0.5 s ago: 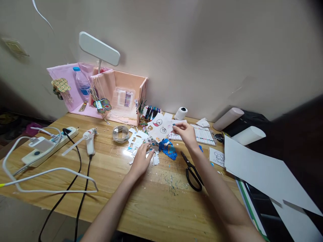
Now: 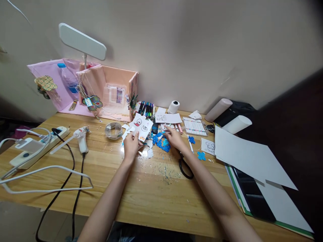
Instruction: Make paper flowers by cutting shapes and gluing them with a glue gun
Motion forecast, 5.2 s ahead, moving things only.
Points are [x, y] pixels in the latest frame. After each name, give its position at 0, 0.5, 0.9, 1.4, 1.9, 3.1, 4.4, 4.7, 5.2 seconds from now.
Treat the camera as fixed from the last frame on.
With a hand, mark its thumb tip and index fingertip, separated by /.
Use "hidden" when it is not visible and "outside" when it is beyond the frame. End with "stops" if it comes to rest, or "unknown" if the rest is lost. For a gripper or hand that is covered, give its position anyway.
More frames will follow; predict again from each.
black scissors: [184, 165] [183, 163] [179, 164] [169, 162] [166, 162] [168, 162] [177, 163] [177, 160] [181, 157]
white paper with colored cartoon drawings: [141, 128] [147, 128] [151, 131] [156, 133] [155, 133] [154, 133] [164, 145] [164, 142] [149, 129]
left hand: [140, 132]/[140, 137] [147, 135]/[147, 143] [148, 137]/[147, 141] [151, 140]/[149, 143] [149, 140]/[146, 144] [148, 141]/[145, 144] [149, 152]/[148, 147] [150, 149]/[148, 147] [146, 138]/[140, 141]
right hand: [165, 132]/[164, 128] [187, 165]/[190, 163] [183, 163]/[176, 169] [169, 159]/[163, 168] [165, 162]/[166, 169] [166, 162]/[168, 168] [181, 172]/[181, 171] [177, 170]/[178, 166] [175, 159]/[178, 162]

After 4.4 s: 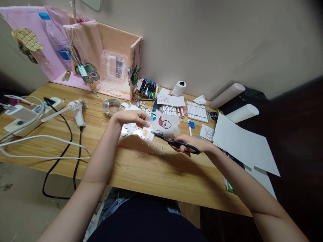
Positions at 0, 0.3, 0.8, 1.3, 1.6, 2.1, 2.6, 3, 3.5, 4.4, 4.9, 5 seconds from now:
black scissors: [176, 143] [175, 140] [180, 138] [181, 135] [181, 135] [181, 135] [181, 135] [181, 135] [176, 132] [161, 142] [159, 143] [159, 144]
white paper with colored cartoon drawings: [164, 125] [164, 122] [149, 108] [151, 114] [149, 115] [141, 115] stops
small white paper cutout: hidden hidden hidden hidden hidden [157, 125] [149, 128] [154, 125] stops
left hand: [147, 130]/[147, 125] [149, 127]/[146, 125] [145, 116]/[139, 119] [145, 121]/[143, 125] [145, 124]/[144, 126] [137, 119]/[132, 115] [150, 127]/[150, 129] [156, 124]/[153, 126] stops
right hand: [179, 151]/[178, 150] [173, 149]/[175, 146] [173, 140]/[175, 143] [157, 126]/[157, 123] [150, 126]/[150, 128] [156, 126]/[158, 128] [151, 129]/[152, 128] [161, 131]/[160, 131] [172, 136]/[175, 137] [163, 140]/[151, 148] [156, 143]/[153, 149] [154, 142]/[153, 149]

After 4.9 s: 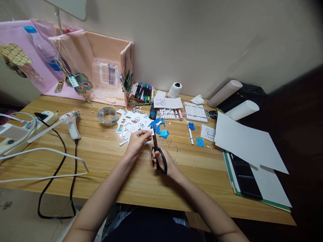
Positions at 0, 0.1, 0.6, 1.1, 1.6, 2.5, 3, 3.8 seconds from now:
black scissors: [158, 153] [158, 153] [165, 152] [165, 153] [164, 148] stops
white hot glue gun: [71, 122] [71, 122] [71, 122] [71, 122] [71, 122] [71, 122] [95, 125] [133, 144]
small white paper cutout: [152, 132] [152, 132] [151, 133] [152, 135] [151, 134] [68, 154] [68, 151] [106, 141]
left hand: [154, 132]/[151, 133] [153, 132]/[151, 133] [152, 133]/[149, 135] [153, 136]/[150, 140] [152, 133]/[150, 137] [68, 153]/[73, 152] [66, 152]/[69, 151] [106, 144]/[107, 141]
right hand: [155, 152]/[153, 157] [153, 151]/[153, 158] [171, 151]/[162, 160] [166, 153]/[158, 160] [158, 146]/[160, 154] [68, 138]/[77, 133] [87, 137]/[94, 141] [131, 154]/[137, 160]

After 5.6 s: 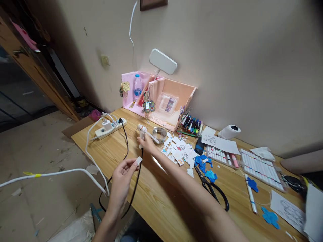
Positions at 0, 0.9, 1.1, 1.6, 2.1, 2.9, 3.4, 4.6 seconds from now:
small white paper cutout: [139, 160] [193, 173] [205, 182] [215, 188] [211, 191] [210, 190] [209, 190] [208, 190]
left hand: [138, 162]/[137, 161] [193, 176]/[193, 170] [208, 183]/[208, 180] [218, 187]/[216, 194] [211, 188]/[210, 194] [213, 190]/[209, 194] [210, 189]/[209, 194] [211, 189]/[204, 194]
right hand: [138, 137]/[137, 137] [195, 176]/[193, 178] [205, 183]/[204, 186] [218, 187]/[216, 189] [216, 190]/[215, 193] [214, 191]/[214, 193] [214, 191]/[213, 194] [212, 190]/[209, 192]

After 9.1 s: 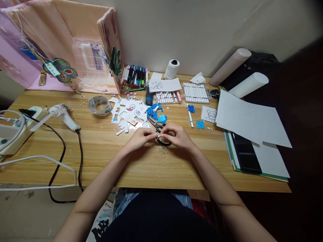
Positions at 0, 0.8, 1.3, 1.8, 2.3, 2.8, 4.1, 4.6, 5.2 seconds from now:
black scissors: [160, 132] [160, 132] [160, 132] [160, 132] [160, 132] [160, 132] [160, 132] [160, 132] [167, 131]
small white paper cutout: [158, 135] [160, 132] [159, 131] [159, 132] [159, 131] [159, 131] [159, 130] [156, 129] [148, 123]
left hand: [160, 135]/[160, 139] [160, 133]/[162, 133] [160, 132]/[161, 134] [159, 132]/[158, 135] [161, 131]/[159, 134] [161, 131]/[160, 134] [158, 129]/[159, 133] [158, 129]/[154, 132] [149, 123]/[147, 127]
right hand: [161, 135]/[161, 136] [160, 132]/[161, 132] [162, 132]/[162, 133] [162, 131]/[161, 133] [163, 134]/[161, 133] [162, 132]/[161, 132] [162, 128]/[161, 131] [160, 132]/[161, 132] [164, 134]/[162, 137]

